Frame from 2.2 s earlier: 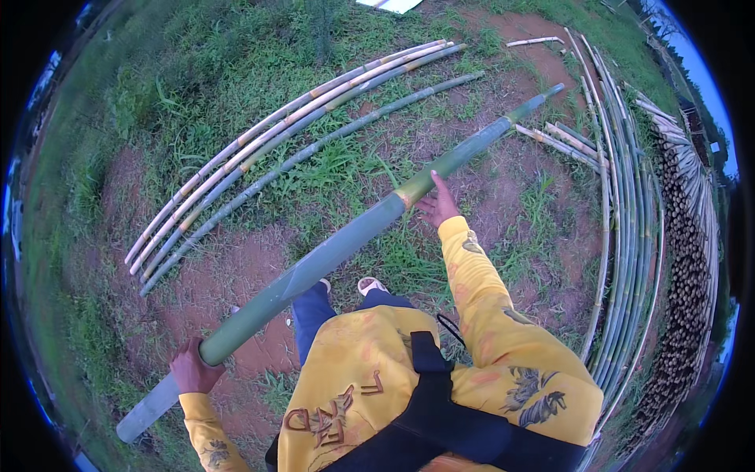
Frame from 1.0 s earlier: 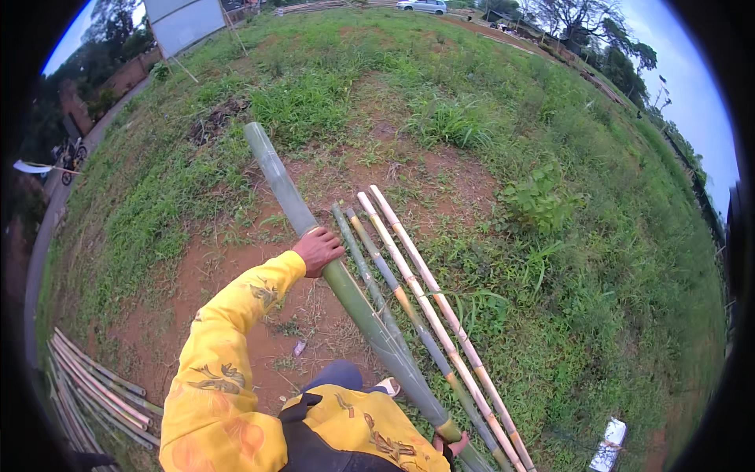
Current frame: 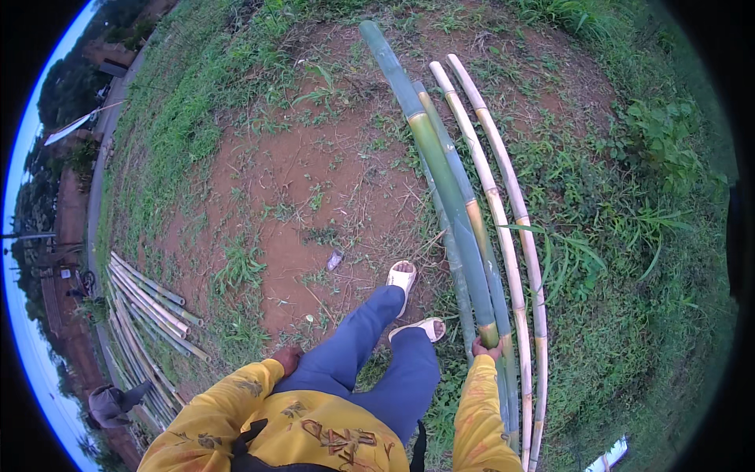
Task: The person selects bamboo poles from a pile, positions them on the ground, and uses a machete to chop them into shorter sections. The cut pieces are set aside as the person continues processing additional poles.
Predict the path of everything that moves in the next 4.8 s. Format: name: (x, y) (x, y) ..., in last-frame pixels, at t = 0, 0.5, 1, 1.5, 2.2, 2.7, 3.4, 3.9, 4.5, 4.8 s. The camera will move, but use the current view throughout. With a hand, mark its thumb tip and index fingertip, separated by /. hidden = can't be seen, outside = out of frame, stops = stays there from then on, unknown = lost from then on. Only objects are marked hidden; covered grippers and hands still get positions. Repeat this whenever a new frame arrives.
short green bamboo pole with yellow nodes: (484, 316) (484, 470) stops
left hand: (301, 360)/(302, 351) (311, 345)/(311, 337) (408, 251)/(402, 246) (438, 315)/(437, 312) (402, 356)/(411, 353) (345, 420)/(352, 416) (341, 442)/(347, 438) (318, 461)/(321, 457) (316, 458)/(319, 454) (322, 456)/(325, 452)
right hand: (504, 337)/(496, 336) (469, 339)/(470, 338) (454, 449)/(458, 450) (251, 303)/(249, 307) (277, 364)/(284, 356) (241, 381)/(249, 370) (235, 411)/(240, 404) (246, 399)/(247, 400) (247, 409)/(247, 408) (244, 408)/(247, 409)

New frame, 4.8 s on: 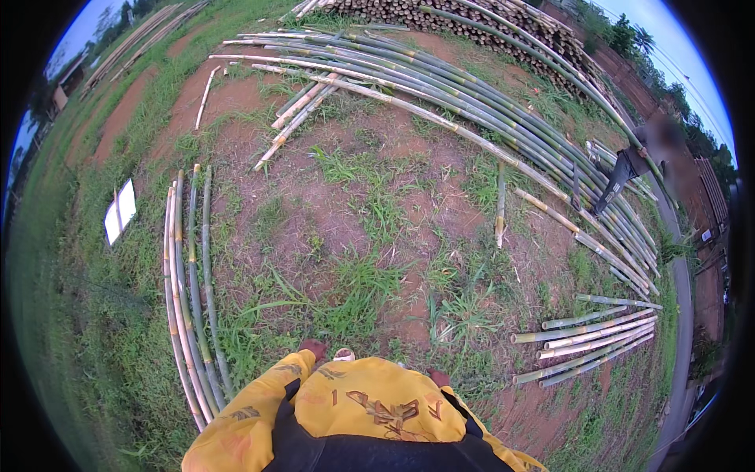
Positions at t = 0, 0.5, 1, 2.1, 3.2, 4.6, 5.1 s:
left hand: (325, 347)/(325, 349) (307, 361)/(307, 357) (317, 360)/(316, 355) (309, 324)/(309, 318) (314, 255)/(315, 262) (444, 151)/(434, 155) (457, 135)/(454, 138)
right hand: (423, 379)/(424, 369) (415, 361)/(416, 358) (415, 378)/(419, 380) (419, 341)/(420, 344) (436, 268)/(440, 278) (485, 224)/(482, 231) (524, 189)/(520, 194)

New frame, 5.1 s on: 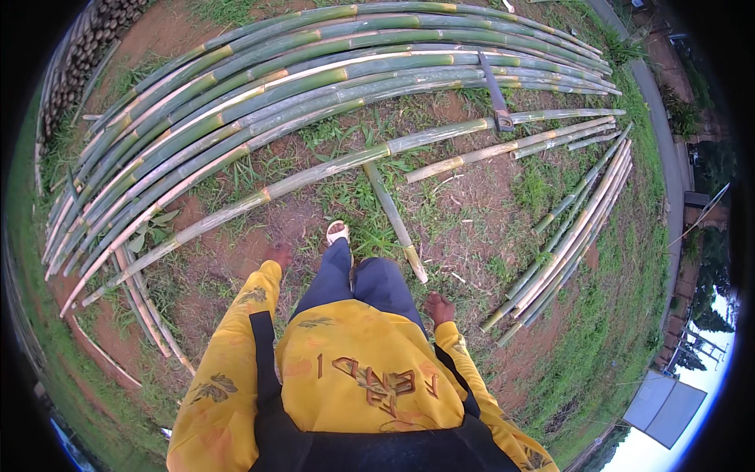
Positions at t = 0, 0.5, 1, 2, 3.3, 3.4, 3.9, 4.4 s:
long grey-green bamboo pole: (307, 106) (307, 106) (307, 106) (307, 106) (307, 106) (276, 164) (277, 172) (282, 188)
left hand: (294, 246)/(293, 246) (314, 246)/(311, 249) (313, 247)/(312, 253) (290, 253)/(290, 260) (323, 237)/(320, 242) (322, 231)/(319, 235) (275, 157)/(280, 168) (253, 170)/(256, 176)
right hand: (435, 296)/(431, 296) (450, 229)/(446, 230) (437, 183)/(434, 183) (373, 122)/(376, 127) (354, 114)/(345, 95) (355, 116)/(345, 98) (363, 121)/(351, 109) (376, 148)/(363, 132)

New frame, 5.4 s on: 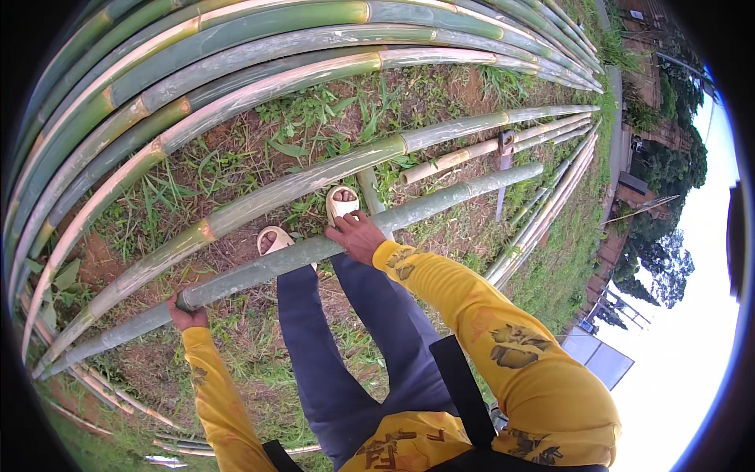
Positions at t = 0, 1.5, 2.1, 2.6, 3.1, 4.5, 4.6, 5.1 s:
long grey-green bamboo pole: (265, 268) (88, 352) stops
hand saw with dark handle: (504, 171) (504, 171) (497, 175) (495, 174) (531, 204) outside hidden hidden
left hand: (171, 294)/(176, 287) (255, 279)/(249, 275) (377, 278)/(371, 273) (383, 267)/(376, 265) (378, 265)/(368, 261) (225, 421)/(226, 412) (208, 436)/(209, 428) (203, 437)/(205, 433)
right hand: (344, 242)/(330, 231) (491, 220)/(493, 211) (492, 144)/(497, 146) (492, 146)/(505, 149) (529, 200)/(532, 185) unknown

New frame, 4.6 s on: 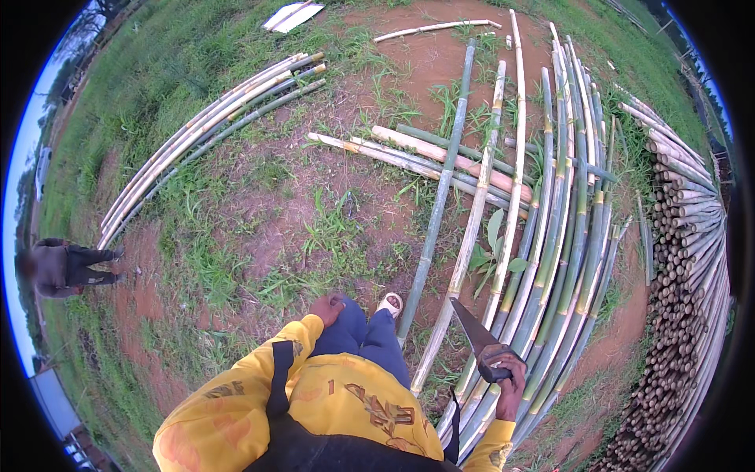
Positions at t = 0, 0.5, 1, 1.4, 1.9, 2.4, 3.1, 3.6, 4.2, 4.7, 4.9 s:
long pale scratched bamboo pole: (457, 281) (457, 281) (457, 281) (457, 281) (457, 281) (496, 150) (499, 122) (509, 114) (512, 100) stops
hand saw with dark handle: (481, 343) (501, 190) (512, 115) (517, 56) (507, 53) (477, 57) (493, 44) (501, 33) (517, 41) (525, 39) (527, 39)
left hand: (340, 307)/(337, 300) (306, 222)/(304, 222) (382, 62)/(377, 66) (433, 54)/(428, 57) (484, 73)/(489, 78) (488, 89)/(494, 96) (488, 61)/(488, 70) (494, 53)/(495, 62) stops
right hand: (497, 380)/(501, 368) (524, 204)/(548, 184) (525, 126)/(528, 132) (510, 71)/(513, 77) (473, 36)/(475, 40) (454, 22)/(455, 28) (461, 15)/(464, 20) (465, 10)/(466, 13) (475, 27)/(477, 29) (488, 33)/(487, 35) (490, 34)/(490, 37)

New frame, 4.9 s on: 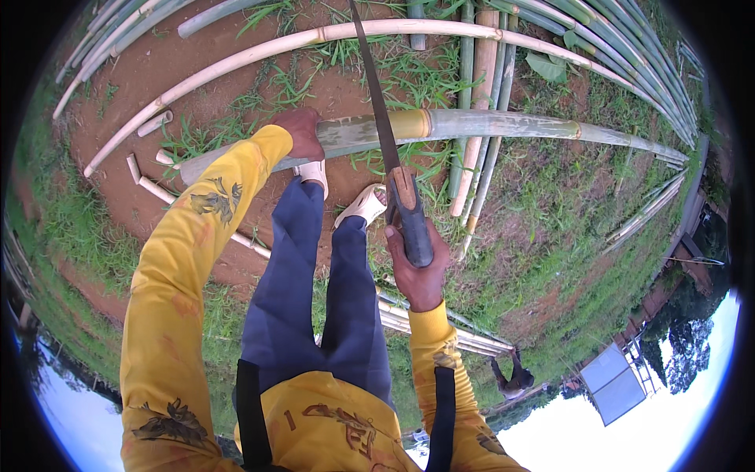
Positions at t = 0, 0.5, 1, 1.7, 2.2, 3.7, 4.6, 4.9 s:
long pale scratched bamboo pole: (519, 125) (516, 123) (521, 131) (514, 128) (517, 127) (486, 130) (475, 137) (475, 137)
hand saw with dark handle: (389, 156) (401, 261) (401, 223) (405, 269) (400, 229) (373, 194) (365, 194) (369, 199)
left hand: (314, 157)/(312, 130) (318, 161)/(310, 138) (318, 157)/(310, 131) (319, 166)/(312, 143) (320, 157)/(314, 133) (325, 164)/(324, 147) (329, 318)/(334, 291) (338, 378)/(334, 357)
right hand: (389, 229)/(398, 224) (397, 323)/(404, 319) (399, 303)/(404, 293) (404, 340)/(408, 332) (399, 300)/(404, 294) (373, 236)/(379, 236) (364, 240)/(372, 233) (369, 232)/(377, 220)

